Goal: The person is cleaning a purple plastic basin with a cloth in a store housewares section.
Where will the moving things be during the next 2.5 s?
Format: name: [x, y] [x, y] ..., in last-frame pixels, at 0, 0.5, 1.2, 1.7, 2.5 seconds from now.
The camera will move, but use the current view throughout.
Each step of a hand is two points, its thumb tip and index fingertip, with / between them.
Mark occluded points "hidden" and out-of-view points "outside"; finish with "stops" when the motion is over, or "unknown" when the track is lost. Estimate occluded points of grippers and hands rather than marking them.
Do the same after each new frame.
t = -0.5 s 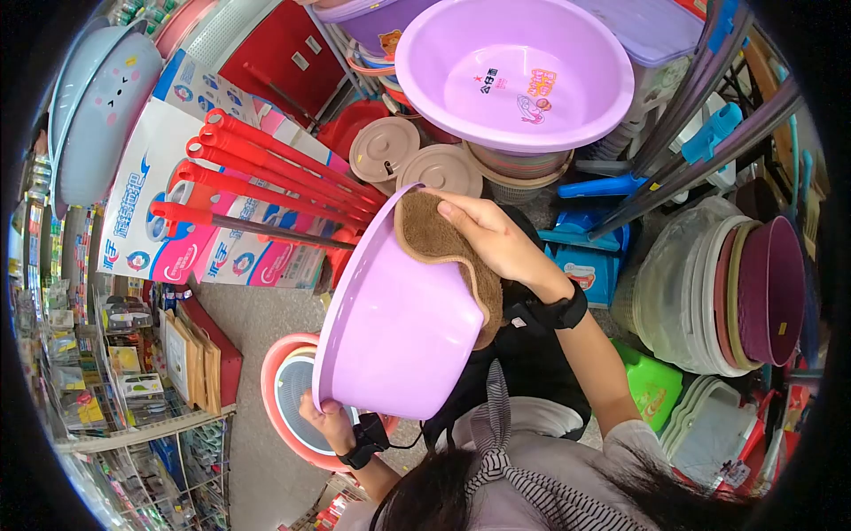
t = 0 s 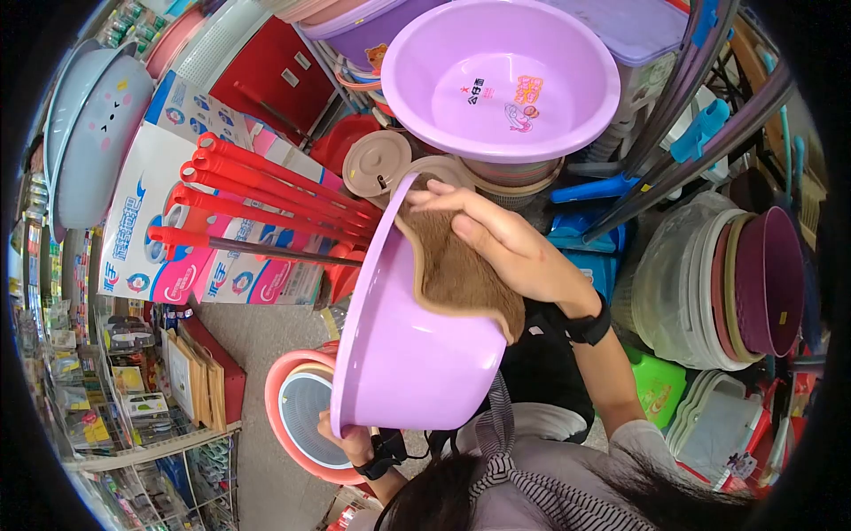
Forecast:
purple plastic basin: [415, 325] [396, 325] stops
brown cleaning cloth: [455, 265] [464, 273] [462, 257] [433, 265] [425, 275]
left hand: [344, 422]/[349, 415] [314, 411]/[313, 375] [317, 415]/[316, 375] stops
right hand: [453, 227]/[423, 205] [491, 256]/[457, 233] [485, 245]/[468, 225] [446, 281]/[420, 274] [453, 301]/[437, 279]

